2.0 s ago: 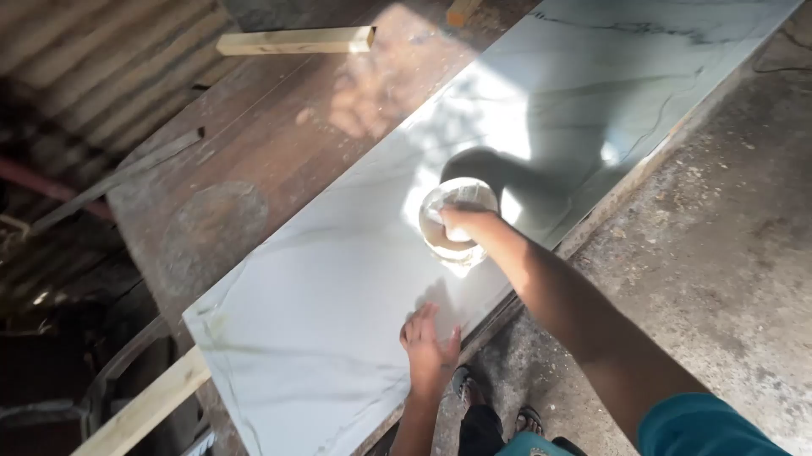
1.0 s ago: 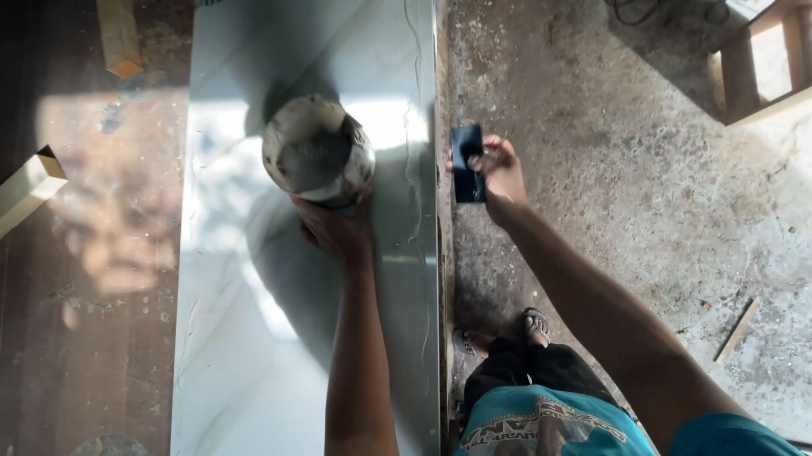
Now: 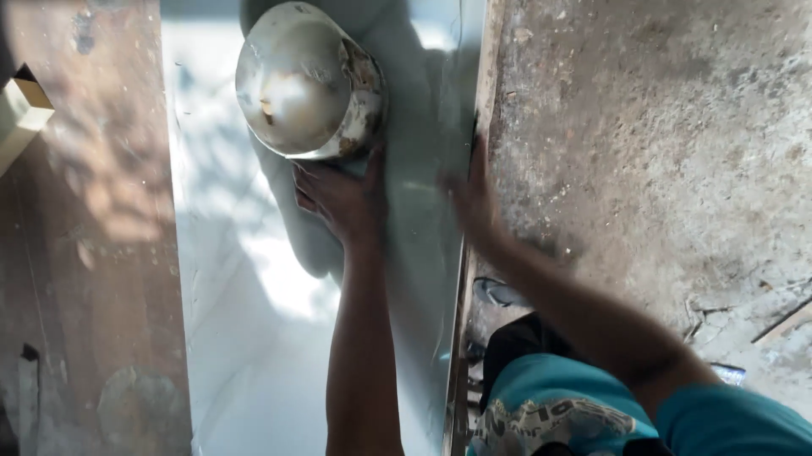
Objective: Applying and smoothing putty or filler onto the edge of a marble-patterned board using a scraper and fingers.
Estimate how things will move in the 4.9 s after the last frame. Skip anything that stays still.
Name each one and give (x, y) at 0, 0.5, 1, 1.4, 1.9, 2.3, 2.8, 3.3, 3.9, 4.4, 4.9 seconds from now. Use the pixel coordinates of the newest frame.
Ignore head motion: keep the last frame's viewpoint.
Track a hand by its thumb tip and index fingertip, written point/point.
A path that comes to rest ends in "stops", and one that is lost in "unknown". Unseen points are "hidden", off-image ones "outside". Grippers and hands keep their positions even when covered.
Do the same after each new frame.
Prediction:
dark rectangular scraper block: (475, 149) (466, 225) (462, 241) (468, 213) (467, 248) (470, 272) (464, 321) (468, 282) (469, 272) (466, 286) (471, 250)
left hand: (385, 152)/(292, 156) (391, 151)/(297, 156) (387, 153)/(305, 158) (386, 151)/(305, 158) (387, 150)/(308, 157) (392, 151)/(315, 155) (387, 145)/(306, 154) (390, 149)/(304, 155) (385, 154)/(301, 154) (389, 160)/(308, 158) (390, 157)/(296, 160)
right hand: (441, 174)/(481, 133) (428, 261)/(468, 205) (427, 295)/(469, 232) (427, 256)/(472, 190) (436, 286)/(474, 222) (437, 317)/(475, 250) (443, 358)/(468, 295) (448, 319)/(472, 256) (442, 303)/(473, 242) (433, 321)/(471, 259) (461, 260)/(461, 218)

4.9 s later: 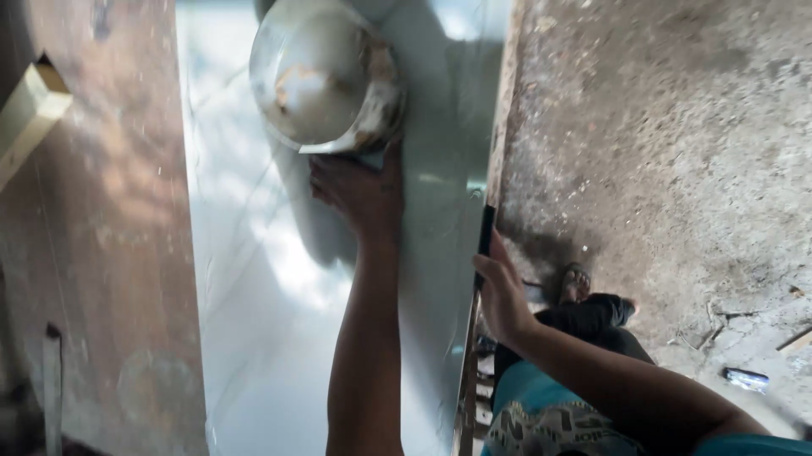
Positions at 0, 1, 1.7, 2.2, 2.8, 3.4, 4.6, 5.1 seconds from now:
dark rectangular scraper block: (485, 246) (476, 171) (484, 188) (486, 207) (496, 188) (472, 306) (504, 157) (496, 116)
right hand: (474, 255)/(475, 211) (529, 131)/(444, 137) (522, 160)/(474, 169) (517, 172)/(473, 183) (526, 163)/(474, 160) (486, 325)/(482, 277) (503, 171)/(507, 126) (521, 119)/(491, 70)

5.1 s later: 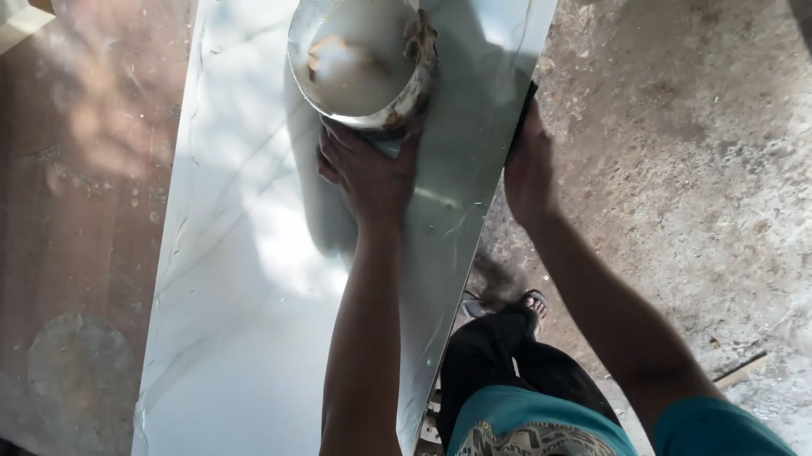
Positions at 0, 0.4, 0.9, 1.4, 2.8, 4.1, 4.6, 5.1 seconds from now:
stained white plastic tub: (362, 61) (362, 61) (363, 80) (382, 6) outside outside stops
dark rectangular scraper block: (521, 120) (475, 282) outside hidden outside (543, 89) outside outside
left hand: (422, 138)/(325, 119) (419, 132)/(325, 120) (416, 147)/(330, 131) (433, 68)/(337, 66) outside outside outside outside
right hand: (548, 126)/(523, 78) (495, 286)/(461, 240) outside (383, 52)/(391, 40) outside (571, 74)/(543, 74) outside outside

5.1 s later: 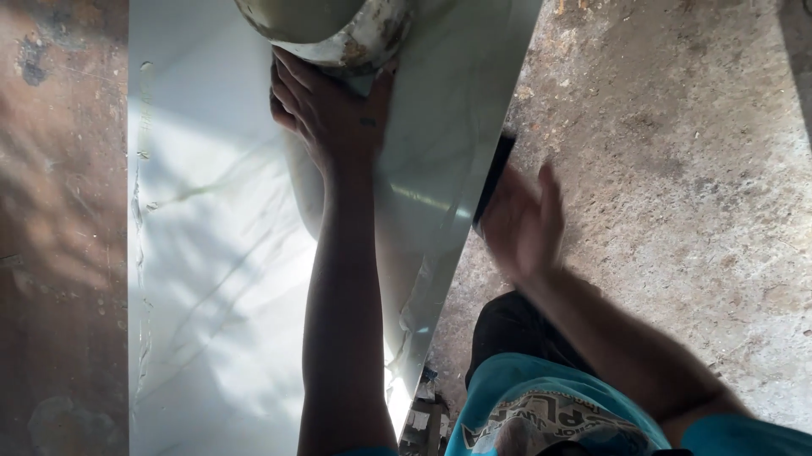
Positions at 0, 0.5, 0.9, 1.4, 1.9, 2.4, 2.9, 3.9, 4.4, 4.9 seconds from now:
dark rectangular scraper block: (494, 180) (485, 192) (551, 22) (513, 134) (482, 204) (466, 248) (478, 218) (505, 146) (490, 176) (486, 188)
left hand: (396, 65)/(277, 46) (401, 83)/(273, 52) (399, 84)/(274, 55) (393, 81)/(277, 52) (402, 81)/(275, 48) (407, 76)/(273, 46) (399, 73)/(282, 47) (399, 68)/(281, 46) (398, 66)/(285, 49) unknown
right hand: (546, 165)/(480, 148) (536, 176)/(488, 166) outside (589, 101)/(505, 95) (545, 167)/(479, 158) (497, 238)/(468, 191) (504, 225)/(486, 173) (559, 151)/(491, 111) (529, 195)/(475, 156) (523, 220)/(487, 190)

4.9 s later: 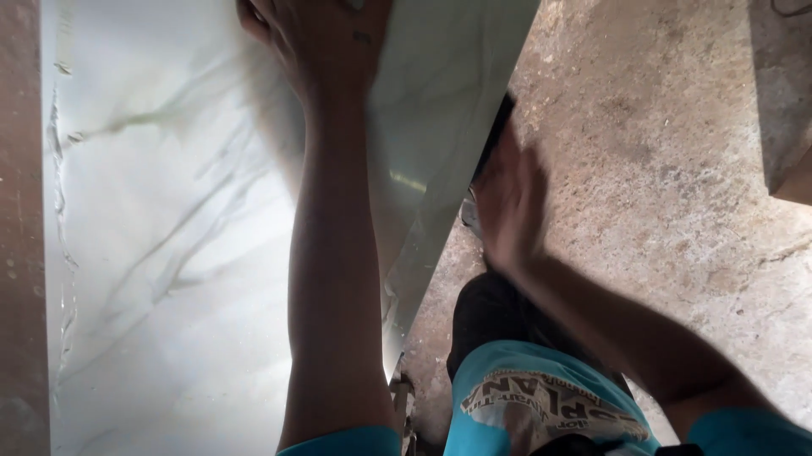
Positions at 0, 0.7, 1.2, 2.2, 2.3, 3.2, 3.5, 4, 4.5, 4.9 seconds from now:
dark rectangular scraper block: (494, 137) (463, 206) (519, 111) outside outside outside outside outside outside outside
right hand: (534, 173)/(493, 140) (510, 206)/(480, 168) (535, 150)/(524, 90) (604, 21)/outside outside outside outside outside outside outside

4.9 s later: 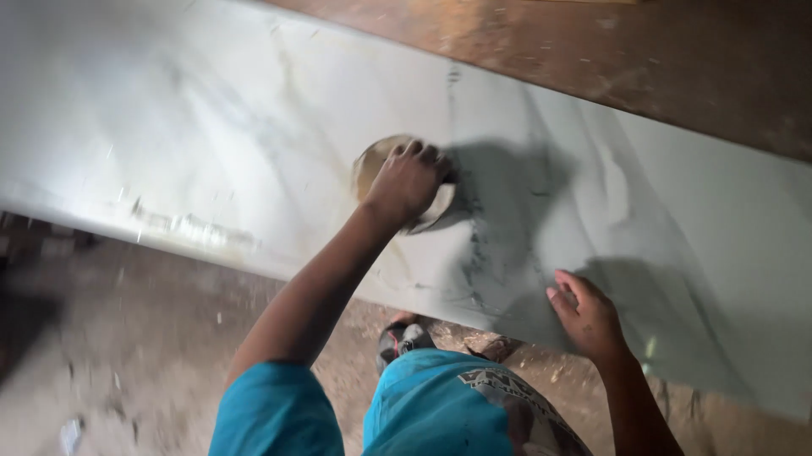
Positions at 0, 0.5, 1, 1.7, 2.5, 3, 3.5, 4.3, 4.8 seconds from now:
dark rectangular scraper block: (448, 170) (325, 318) (380, 312) (418, 331) (413, 328) (440, 328) (443, 335) (451, 322) hidden
left hand: (442, 183)/(443, 165) (324, 308)/(326, 307) (402, 311)/(371, 303) (445, 333)/(403, 319) (445, 329)/(395, 314) (472, 330)/(422, 315) (489, 342)/(434, 329) (511, 325)/(448, 318) (487, 313)/(433, 312)
right hand: (546, 295)/(555, 275) (512, 244)/(516, 234) (507, 264)/(513, 253) (505, 268)/(508, 258) (506, 258)/(503, 233) (510, 254)/(506, 228) (511, 254)/(508, 229) (504, 226)/(509, 211) (501, 233)/(505, 212)

